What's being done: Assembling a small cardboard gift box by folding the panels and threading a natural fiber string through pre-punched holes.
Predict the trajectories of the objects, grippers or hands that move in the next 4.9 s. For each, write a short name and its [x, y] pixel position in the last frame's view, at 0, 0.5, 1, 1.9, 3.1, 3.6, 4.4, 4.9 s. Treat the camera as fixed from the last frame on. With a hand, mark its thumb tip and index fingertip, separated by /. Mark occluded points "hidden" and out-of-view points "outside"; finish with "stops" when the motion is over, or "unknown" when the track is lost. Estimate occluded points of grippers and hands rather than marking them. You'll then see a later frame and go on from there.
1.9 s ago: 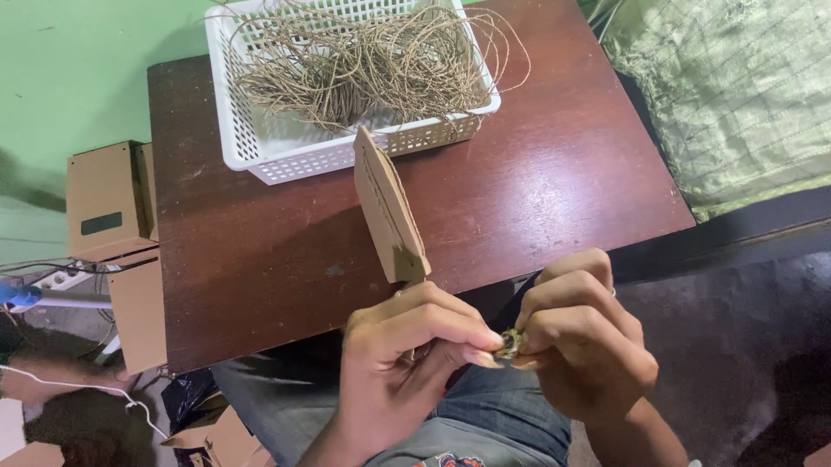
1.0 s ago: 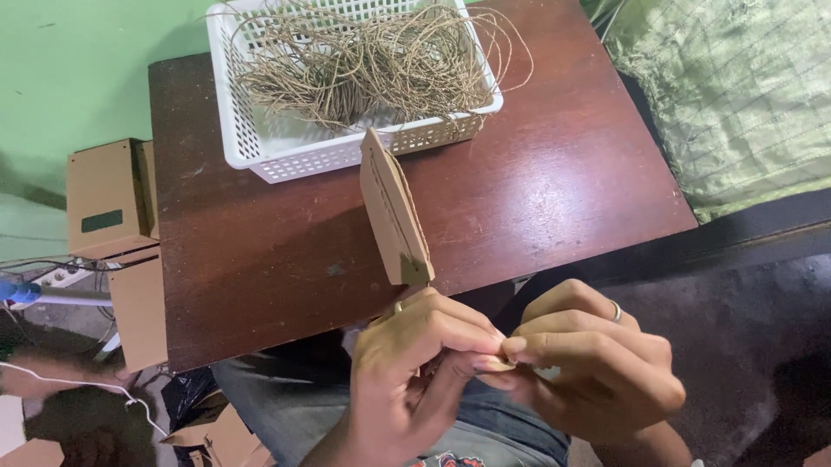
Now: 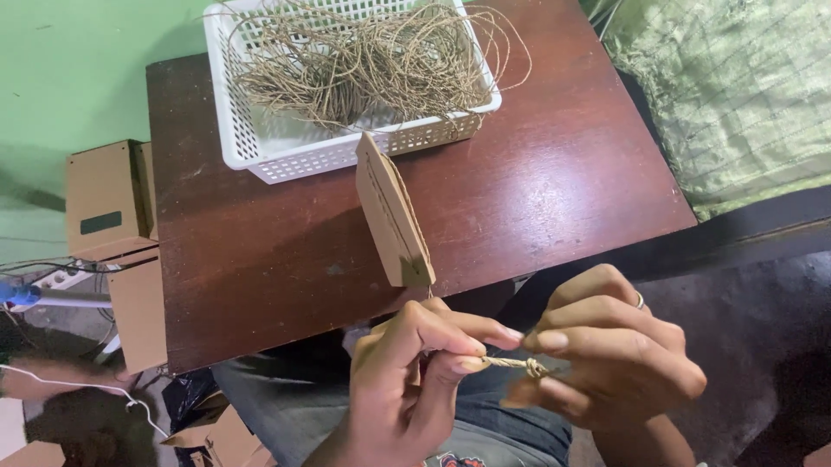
brown cardboard gift box with window: [393, 214] [392, 212] [389, 211] [371, 201] [380, 234] [405, 225] [396, 224] [370, 244]
natural fiber string: [500, 362] [494, 356] [496, 373] [440, 355] [539, 226] [466, 257] [458, 271] [444, 273]
left hand: [463, 348]/[473, 357] [460, 345]/[471, 351] [484, 354]/[487, 372] [413, 431]/[454, 318] [370, 213]/[365, 210] [415, 224]/[385, 196] [468, 278]/[453, 239] [472, 287]/[397, 246]
right hand: [515, 394]/[549, 339] [538, 359]/[535, 352] [536, 368]/[529, 377] [500, 386]/[515, 364] [643, 222]/[647, 229] [475, 333]/[474, 323] [478, 299]/[484, 309] [457, 284]/[467, 280]

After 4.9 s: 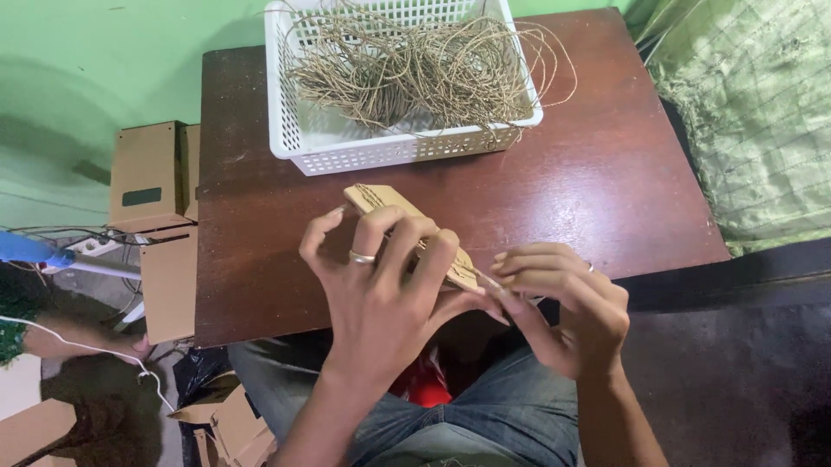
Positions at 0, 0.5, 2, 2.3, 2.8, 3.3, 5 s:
brown cardboard gift box with window: [415, 243] [457, 275] [457, 272] [455, 272] [451, 268] [451, 266] [431, 284]
natural fiber string: [484, 279] [526, 274] [500, 267] [488, 271] [482, 271] [486, 268] [495, 313]
left hand: [512, 295]/[442, 248] [447, 241]/[448, 247] [475, 270]/[468, 279] [460, 268]/[460, 275] [468, 258]/[459, 279] [465, 258]/[462, 276] [463, 313]/[480, 330]
right hand: [495, 291]/[506, 288] [518, 282]/[531, 280] [504, 259]/[515, 273] [498, 268]/[524, 280] [499, 247]/[486, 262] [509, 253]/[502, 267] [527, 303]/[502, 311]

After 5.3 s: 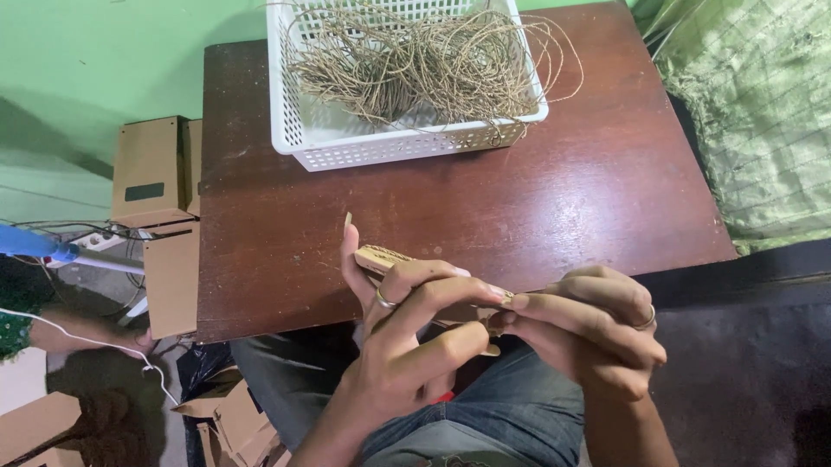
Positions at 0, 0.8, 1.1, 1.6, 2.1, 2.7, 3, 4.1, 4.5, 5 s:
brown cardboard gift box with window: [435, 288] [433, 274] [430, 276] [432, 271] [430, 275] [430, 276] [433, 276] [443, 265] stops
natural fiber string: [497, 319] [496, 315] [492, 315] [495, 309] [494, 322] [494, 325] [497, 326] [505, 298] [499, 295] [489, 285]
left hand: [469, 320]/[481, 342] [499, 337]/[483, 324] [467, 324]/[475, 334] [492, 328]/[482, 325] [507, 340]/[488, 324] [471, 325]/[480, 333] [480, 329]/[478, 332] [456, 266]/[450, 277] [456, 266]/[457, 278] [473, 272]/[464, 281]
right hand: [610, 291]/[648, 306] [608, 296]/[625, 299] [525, 310]/[498, 309] [520, 314]/[500, 305] [517, 323]/[500, 326] [513, 324]/[502, 322] [521, 317]/[503, 319] [523, 278]/[511, 293] [500, 282]/[515, 297] [521, 273]/[564, 333]

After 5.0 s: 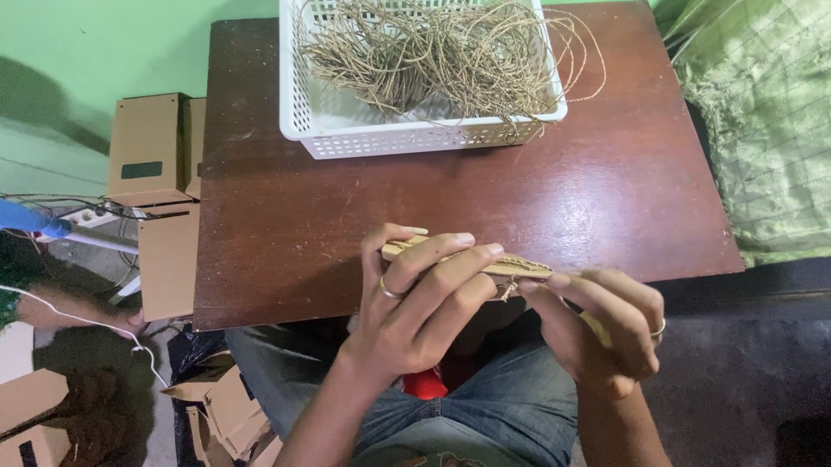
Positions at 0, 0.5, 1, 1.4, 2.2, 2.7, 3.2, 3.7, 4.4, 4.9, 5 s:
brown cardboard gift box with window: [467, 266] [472, 267] [474, 266] [475, 264] [480, 272] [472, 273] [471, 275] [468, 277] [279, 254] outside [70, 461]
natural fiber string: [509, 288] [502, 290] [501, 275] [508, 270] [518, 271] [516, 265] [515, 266] [510, 263] [247, 175] hidden hidden
left hand: [494, 274]/[484, 282] [498, 279]/[480, 280] [465, 270]/[465, 272] [466, 255]/[459, 262] [476, 274]/[446, 247] [444, 261]/[441, 248] [443, 260]/[441, 243] [447, 281]/[429, 222] [276, 313]/[264, 286] outside outside/[77, 458]
right hand: [540, 276]/[595, 344] [516, 264]/[517, 287] [519, 267]/[518, 270] [511, 265]/[528, 285] [528, 314]/[562, 251] [574, 250]/[534, 238] [575, 248]/[531, 236] [522, 296]/[526, 211] [460, 294]/[439, 238] [450, 281]/[442, 265] [448, 279]/[442, 264]

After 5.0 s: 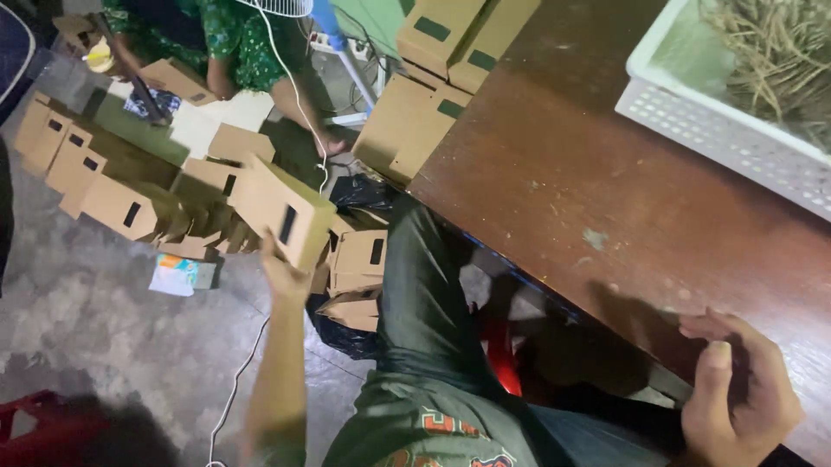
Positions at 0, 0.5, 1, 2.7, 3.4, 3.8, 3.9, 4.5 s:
brown cardboard gift box with window: [279, 211] [348, 247] [310, 289] hidden hidden hidden hidden hidden
brown cardboard gift box with window: [441, 19] [441, 19] [441, 19] [441, 19] [441, 19] [459, 10] [457, 10] outside
left hand: [267, 228]/[282, 212] [341, 260]/[351, 276] [312, 304]/[325, 308] [338, 214]/[345, 211] [416, 36]/[388, 37] [431, 18]/[405, 33] [432, 17]/[411, 33] [438, 47]/outside
right hand: [722, 341]/[714, 317] [701, 329]/[698, 319] [685, 317]/[681, 309] [671, 310]/[671, 302] [678, 312]/[676, 305] [676, 308]/[680, 298] [678, 308]/[677, 300] [696, 323]/[696, 309]

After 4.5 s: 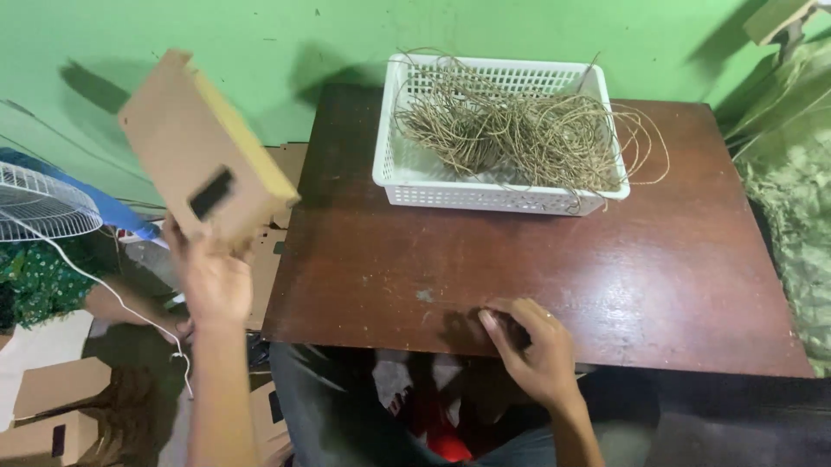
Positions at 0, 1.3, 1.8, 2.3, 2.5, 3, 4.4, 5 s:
brown cardboard gift box with window: [205, 153] [535, 349] [524, 367] [533, 358] [524, 337] [503, 325] [524, 343] [514, 330]
left hand: [219, 227]/[180, 200] [480, 336]/[446, 305] [490, 349]/[488, 350] [485, 332]/[484, 326] [489, 311]/[470, 291] [458, 292]/[404, 271] [458, 288]/[431, 290] [454, 294]/[430, 279]
right hand: [487, 319]/[485, 309] [578, 347]/[603, 307] [593, 358]/[567, 329] [605, 347]/[566, 317] [611, 326]/[571, 289] [532, 216]/[526, 206] [555, 259]/[525, 210] [648, 138]/[654, 157]

